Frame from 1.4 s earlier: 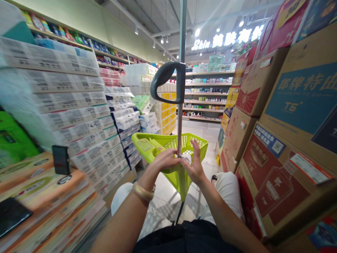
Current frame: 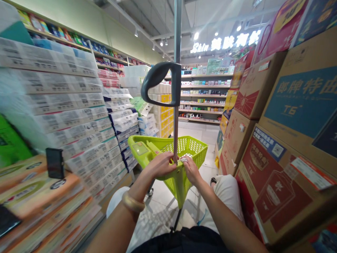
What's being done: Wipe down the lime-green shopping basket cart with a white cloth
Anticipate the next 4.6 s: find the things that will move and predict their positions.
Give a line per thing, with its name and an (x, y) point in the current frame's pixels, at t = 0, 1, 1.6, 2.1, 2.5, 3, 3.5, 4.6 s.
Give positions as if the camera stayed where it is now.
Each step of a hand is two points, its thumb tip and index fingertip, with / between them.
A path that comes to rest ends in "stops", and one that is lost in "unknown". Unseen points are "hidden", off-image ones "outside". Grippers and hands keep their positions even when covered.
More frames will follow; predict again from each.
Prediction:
lime-green shopping basket cart: (176, 159) (176, 159) (175, 159) (176, 157) (172, 158) (170, 156) stops
white cloth: (183, 160) (170, 162) (163, 166) (167, 164) (177, 162) (177, 162) (178, 162) (181, 163)
left hand: (176, 165)/(179, 163) (165, 156)/(161, 162) (156, 155)/(155, 160) (155, 158)/(155, 155) (170, 161)/(171, 156) (165, 164)/(167, 158) stops
right hand: (183, 161)/(179, 160) (170, 164)/(166, 161) (164, 169)/(159, 163) (167, 166)/(163, 161) (176, 165)/(173, 161) (168, 167)/(164, 161) (168, 167)/(165, 161) (182, 168)/(177, 158)

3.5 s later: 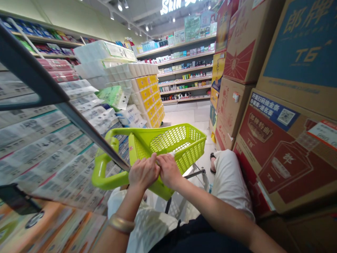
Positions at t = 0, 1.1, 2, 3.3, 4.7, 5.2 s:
white cloth: (171, 155) (175, 155) (174, 154) (187, 149) (198, 147) (176, 154)
left hand: (154, 164)/(156, 156) (155, 163)/(155, 155) (154, 161)/(154, 154) (153, 161)/(154, 160) (145, 158)/(144, 161) (145, 158)/(144, 162)
right hand: (161, 165)/(156, 159) (177, 160)/(169, 152) (164, 161)/(158, 156) (187, 151)/(182, 147) (198, 152)/(191, 146) (178, 159)/(171, 153)

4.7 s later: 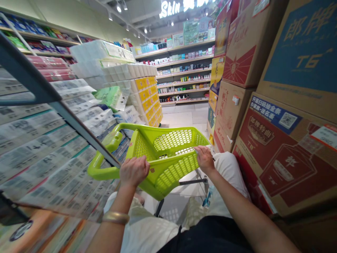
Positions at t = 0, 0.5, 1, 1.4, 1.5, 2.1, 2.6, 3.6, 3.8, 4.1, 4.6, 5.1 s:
lime-green shopping basket cart: (161, 157) (160, 156) (159, 156) (156, 158) (154, 157) (154, 156) (155, 153) (167, 146) (169, 146) stops
white cloth: (199, 150) (176, 156) (200, 151) (193, 164) (188, 167) (200, 160) (198, 162) (193, 171) (202, 157) (193, 166) (198, 161) (197, 163)
left hand: (145, 161)/(144, 164) (145, 161)/(144, 165) (140, 157)/(139, 162) (146, 156)/(145, 149) (170, 165)/(171, 155) (189, 178)/(193, 165) (184, 175)/(188, 164) (178, 169)/(179, 171) (172, 168)/(174, 171) (167, 167)/(171, 170) (166, 167)/(170, 171) (163, 168)/(167, 171)
right hand: (198, 154)/(192, 148) (178, 162)/(172, 155) (201, 155)/(197, 149) (195, 169)/(188, 160) (192, 172)/(185, 162) (206, 163)/(199, 158) (200, 169)/(193, 165) (196, 176)/(188, 171) (204, 164)/(196, 159) (190, 177)/(181, 170) (198, 170)/(190, 164) (200, 168)/(192, 163)

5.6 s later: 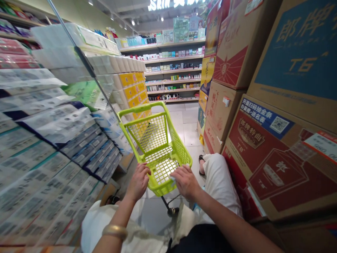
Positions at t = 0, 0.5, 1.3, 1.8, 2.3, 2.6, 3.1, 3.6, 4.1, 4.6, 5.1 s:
lime-green shopping basket cart: (157, 149) (158, 146) (159, 146) (159, 146) (159, 146) (158, 146) (157, 148) (157, 147) (156, 146) (154, 148) (147, 151)
white cloth: (174, 177) (177, 170) (177, 174) (184, 171) (190, 168) (186, 157) (195, 159) (186, 152) (187, 162) (175, 153) (156, 168)
left hand: (146, 175)/(151, 177) (160, 171)/(163, 163) (169, 175)/(168, 180) (169, 174)/(170, 171) (172, 175)/(172, 175) (175, 180)/(170, 185) (174, 183)/(169, 187) (173, 182)/(170, 186) (169, 180)/(163, 186) (154, 177)/(149, 185) (159, 174)/(155, 162)
right hand: (178, 180)/(170, 177) (173, 183)/(164, 176) (183, 186)/(176, 181) (164, 199)/(159, 198) (194, 174)/(193, 165) (190, 152)/(187, 144) (195, 158)/(198, 151) (185, 156)/(180, 148) (186, 164)/(182, 154) (173, 158)/(168, 151) (157, 181)/(151, 173)

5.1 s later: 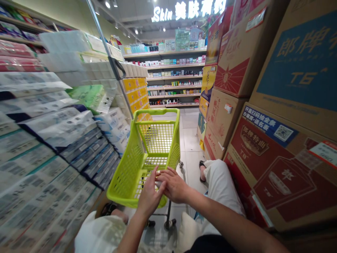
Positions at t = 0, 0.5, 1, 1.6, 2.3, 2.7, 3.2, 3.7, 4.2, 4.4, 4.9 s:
lime-green shopping basket cart: (150, 156) (149, 158) (151, 159) (153, 159) (156, 159) (157, 159) (158, 158) (159, 158) (158, 158) stops
white cloth: (160, 174) (158, 180) (160, 188) (165, 181) (174, 159) (170, 172) (170, 176) (171, 173) (166, 172) (175, 155) (175, 155)
left hand: (163, 180)/(158, 168) (161, 196)/(160, 196) (163, 199)/(162, 200) (165, 199)/(165, 201) (167, 198)/(168, 198) (166, 199)/(167, 201) (165, 199)/(166, 202) (164, 198)/(165, 198) (156, 198)/(158, 195) (153, 197)/(154, 194) (146, 191)/(151, 189)
right hand: (160, 188)/(154, 179) (158, 184)/(154, 180) (162, 190)/(155, 186) (167, 184)/(161, 182) (174, 162)/(170, 162) (172, 173)/(167, 172) (172, 176)/(167, 176) (172, 174)/(167, 173) (168, 173)/(164, 172) (176, 158)/(171, 157) (176, 158)/(172, 158)

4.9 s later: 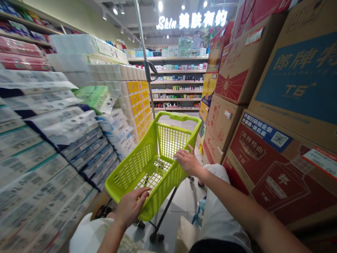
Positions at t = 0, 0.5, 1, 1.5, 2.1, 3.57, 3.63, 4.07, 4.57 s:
white cloth: (176, 157) (170, 165) (164, 172) (174, 158) (189, 141) (186, 150) (194, 146) (205, 151) (198, 157)
left hand: (147, 192)/(151, 190) (148, 188)/(151, 189) (145, 185)/(148, 186) (144, 184)/(146, 185) (143, 184)/(146, 186) (157, 168)/(156, 166) stops
right hand: (177, 160)/(173, 160) (171, 167)/(168, 167) (166, 173)/(162, 172) (176, 159)/(171, 157) (191, 143)/(185, 141) (187, 153)/(182, 148) (196, 148)/(191, 142) (205, 153)/(212, 143) (204, 150)/(207, 142)

